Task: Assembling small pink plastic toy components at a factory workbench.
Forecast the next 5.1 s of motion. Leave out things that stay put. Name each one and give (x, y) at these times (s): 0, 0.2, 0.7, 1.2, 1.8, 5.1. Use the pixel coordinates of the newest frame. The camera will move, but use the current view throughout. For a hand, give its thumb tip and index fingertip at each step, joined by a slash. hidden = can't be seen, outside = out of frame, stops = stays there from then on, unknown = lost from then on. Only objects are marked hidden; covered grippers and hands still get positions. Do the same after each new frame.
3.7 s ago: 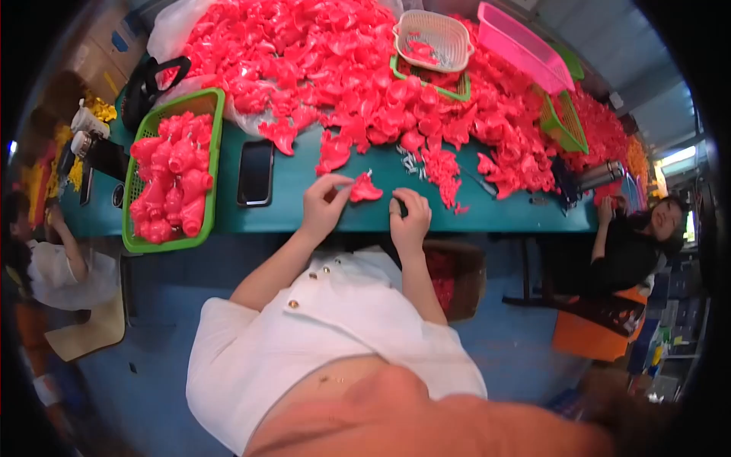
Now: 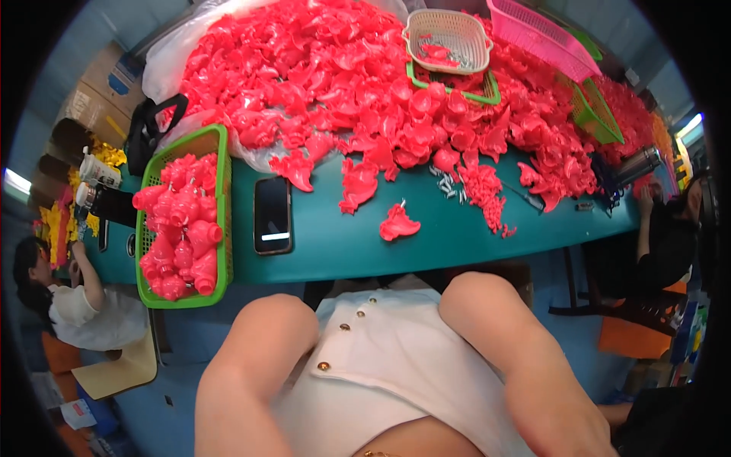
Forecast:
right hand: (628, 429)/outside (626, 423)/(614, 448) (635, 391)/(650, 410) (632, 361)/(639, 393) (636, 374)/(627, 412) (588, 338)/(596, 323)

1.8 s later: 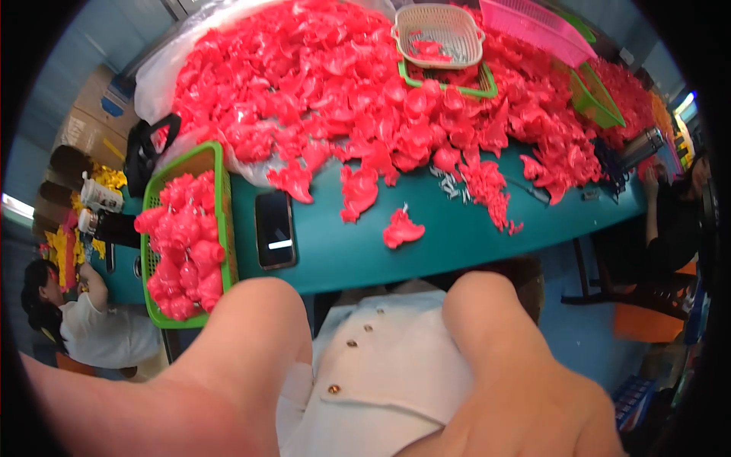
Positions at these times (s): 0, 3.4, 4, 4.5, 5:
right hand: (645, 396)/(633, 433) (599, 360)/(608, 348) (478, 252)/(453, 242) (459, 235)/(442, 227) (432, 229)/(435, 213)

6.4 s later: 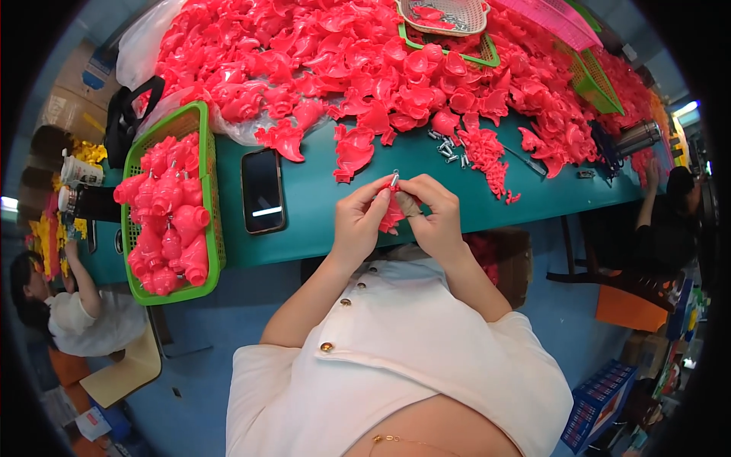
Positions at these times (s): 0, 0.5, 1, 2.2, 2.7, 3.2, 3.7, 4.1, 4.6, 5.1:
pink plastic shell half with metal pin: (391, 210) (390, 222) (381, 196) (395, 198) (396, 195) (397, 194) (395, 201) (398, 204) (378, 185) (371, 169)
pink plastic shell half: hidden hidden hidden hidden hidden hidden hidden hidden (400, 126) (399, 179)
small pink plastic insert: hidden hidden hidden hidden (462, 132) (401, 176) (399, 182) (403, 196) hidden hidden
left hand: (386, 191)/(396, 179) (385, 191)/(401, 184) (357, 174)/(384, 180) (368, 178)/(402, 182) (370, 172)/(403, 180) (398, 186)/(400, 179) (395, 180)/(397, 181) (399, 190)/(395, 193) (353, 165)/(375, 164) (394, 177)/(368, 153)
right hand: (397, 196)/(397, 185) (401, 202)/(399, 187) (484, 166)/(488, 159) (475, 144)/(480, 138) (464, 133)/(469, 127) (413, 184)/(406, 172) (406, 191)/(399, 180) (407, 199)/(405, 192) (409, 138)/(412, 128) (412, 180)/(404, 176)

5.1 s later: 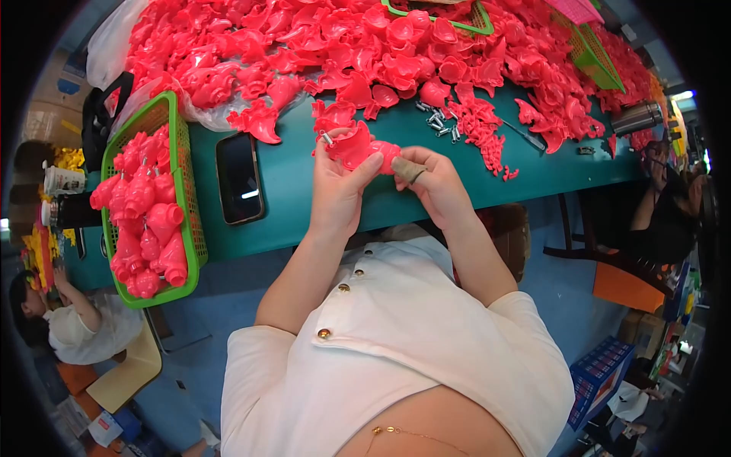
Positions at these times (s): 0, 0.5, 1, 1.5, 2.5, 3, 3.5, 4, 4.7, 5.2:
pink plastic shell half with metal pin: (352, 147) (361, 152) (378, 144) (380, 145) (368, 176) (371, 185) (393, 180) (391, 179) (370, 165) (368, 165)
pink plastic shell half: (386, 157) (398, 143) (376, 165) (375, 167) (482, 142) (571, 112) hidden hidden hidden hidden
pink plastic shell half: (553, 137) (553, 137) (553, 137) (553, 137) (553, 137) (553, 137) (535, 140) (511, 141) (430, 146) (429, 175)
left hand: (379, 155)/(350, 130) (328, 135)/(358, 125) (354, 143)/(375, 133) (353, 142)/(375, 133) (345, 167)/(368, 167) (345, 172)/(373, 174) (369, 166)/(394, 169) (367, 166)/(392, 167) (341, 157)/(369, 155) (338, 156)/(368, 154)
right hand: (400, 157)/(392, 153) (406, 150)/(404, 142) (382, 165)/(381, 155) (378, 172)/(383, 161) (445, 126)/(447, 118) (555, 105)/(568, 108) (546, 117)/(545, 105) (520, 124)/(532, 113) (448, 144)/(448, 132) (451, 189)/(453, 166)

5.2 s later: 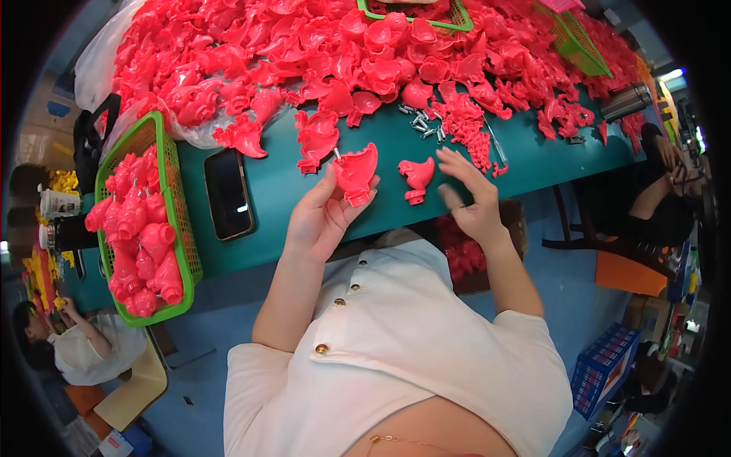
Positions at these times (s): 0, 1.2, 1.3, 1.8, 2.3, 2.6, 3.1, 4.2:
pink plastic shell half with metal pin: (355, 173) (368, 175) (368, 175) (366, 177) (377, 182) (378, 187) (378, 182) (365, 174)
pink plastic shell half: (417, 178) (400, 172) (400, 171) (384, 181) (390, 185) (390, 190) (387, 181) (372, 171)
left hand: (324, 165)/(354, 161) (347, 169)/(364, 158) (348, 169)/(365, 157) (359, 169)/(368, 153) (383, 186)/(376, 158) (386, 193)/(378, 162) (397, 203)/(377, 156) (359, 203)/(343, 177)
right hand: (441, 190)/(441, 167) (401, 208)/(398, 142) (402, 209)/(400, 141) (395, 213)/(391, 152) (392, 217)/(392, 167) (394, 215)/(397, 175) (400, 189)/(401, 152) (401, 159)/(369, 150)

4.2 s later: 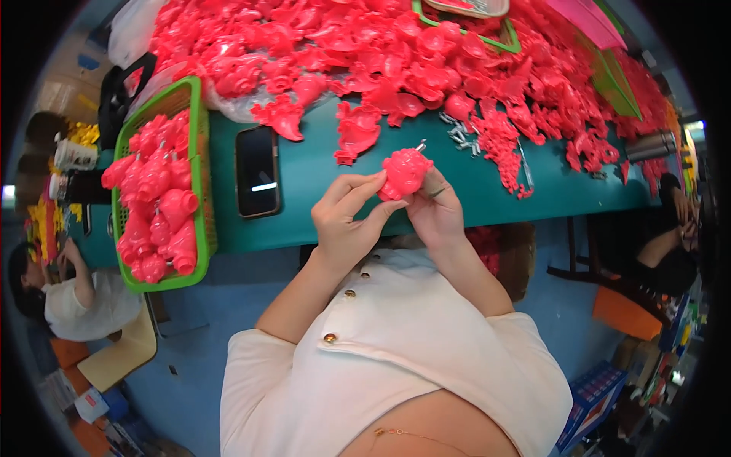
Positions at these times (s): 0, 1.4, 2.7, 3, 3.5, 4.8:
pink plastic shell half: (358, 136) (358, 136) (409, 202) (409, 204) (411, 209) (407, 195)
small metal pin: hidden hidden (459, 133) (411, 179) (410, 183) (399, 168)
left hand: (393, 201)/(384, 173) (135, 125)/(131, 109) (407, 185)/(417, 180) (413, 189)/(417, 185) (411, 189)/(420, 190) (405, 180)/(409, 174)
right hand: (439, 166)/(408, 151) (432, 170)/(423, 165) (464, 135)/(467, 129) (423, 182)/(420, 178) (423, 188)/(417, 183) (498, 172)/(500, 168)

